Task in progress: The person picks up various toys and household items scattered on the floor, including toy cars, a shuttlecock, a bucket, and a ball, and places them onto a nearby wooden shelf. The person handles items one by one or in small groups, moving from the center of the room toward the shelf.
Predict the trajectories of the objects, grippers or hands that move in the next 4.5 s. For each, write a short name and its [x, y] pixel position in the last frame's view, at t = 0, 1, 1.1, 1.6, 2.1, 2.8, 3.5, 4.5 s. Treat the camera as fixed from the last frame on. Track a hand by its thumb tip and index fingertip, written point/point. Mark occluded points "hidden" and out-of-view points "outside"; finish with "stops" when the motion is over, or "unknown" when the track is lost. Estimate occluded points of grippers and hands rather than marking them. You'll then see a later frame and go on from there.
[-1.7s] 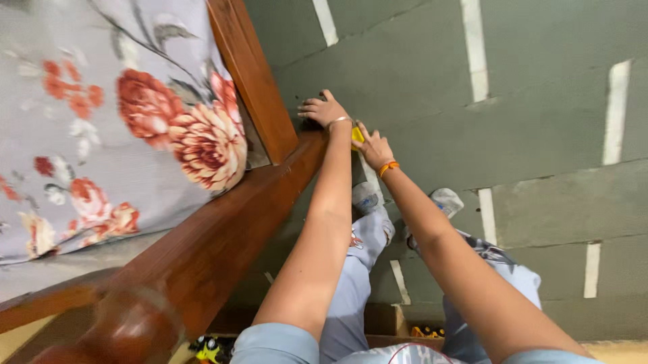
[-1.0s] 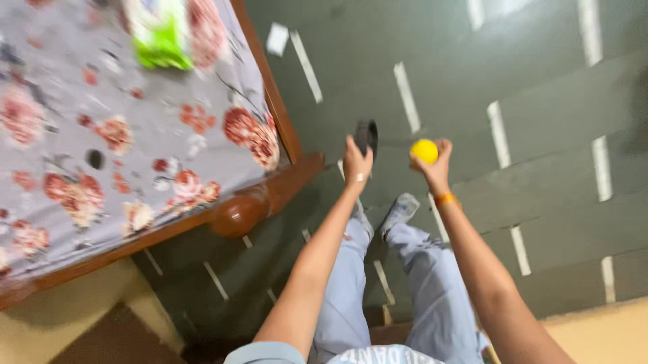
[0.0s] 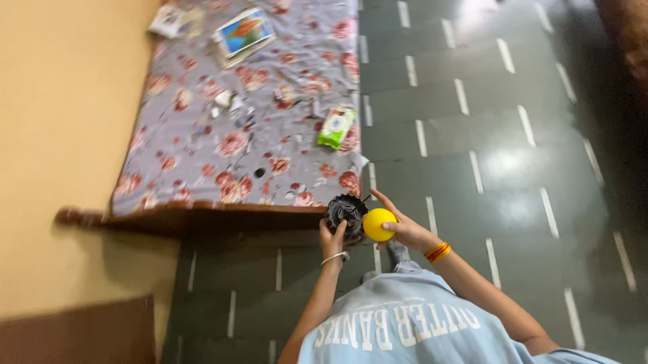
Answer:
yellow ball: [380, 224] [275, 300] [260, 311] [175, 350] [105, 341] outside outside outside
black toy wheel: [346, 215] [274, 304] [260, 313] [200, 345] [156, 340] outside hidden hidden
left hand: [344, 223]/[335, 216] [283, 312]/[278, 316] [269, 321]/[267, 323] [204, 349]/[207, 360] [154, 339]/[165, 346] outside outside outside
right hand: [383, 227]/[372, 191] [278, 302]/[262, 306] [262, 314]/[247, 317] [176, 354]/[167, 353] [105, 343]/[103, 349] outside outside outside

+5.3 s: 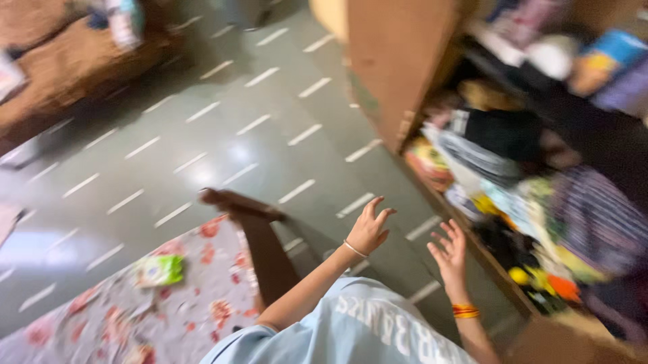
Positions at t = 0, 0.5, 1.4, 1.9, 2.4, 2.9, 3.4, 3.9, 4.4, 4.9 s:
small red, white and black soccer ball: hidden hidden [173, 24] [173, 24] [173, 24] [173, 24] [173, 24] [175, 21] outside outside
left hand: [386, 232]/[393, 209] [271, 160]/[262, 138] [189, 22]/[179, 11] outside outside outside outside/[165, 0] [181, 14]/[176, 21] outside outside
right hand: [430, 246]/[451, 221] [286, 155]/[291, 126] [205, 4]/outside outside outside outside outside [179, 22]/[177, 20] outside outside

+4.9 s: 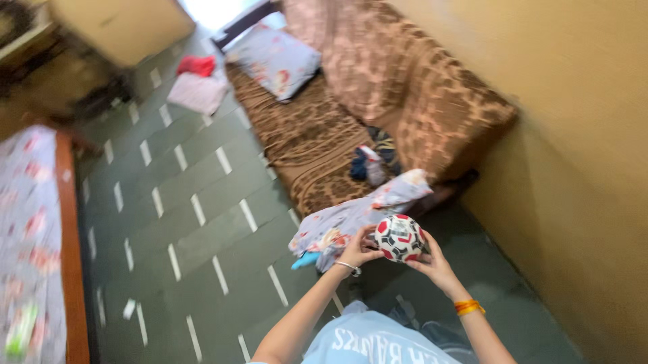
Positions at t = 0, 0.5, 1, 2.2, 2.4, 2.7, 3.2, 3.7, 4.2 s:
small red, white and black soccer ball: [399, 238] [245, 289] [131, 357] outside outside outside outside outside outside
left hand: [383, 256]/[377, 228] [244, 315]/[224, 299] outside outside outside outside outside outside outside
right hand: [409, 264]/[421, 231] [262, 304]/[254, 271] [141, 358]/[134, 333] outside outside outside outside outside outside

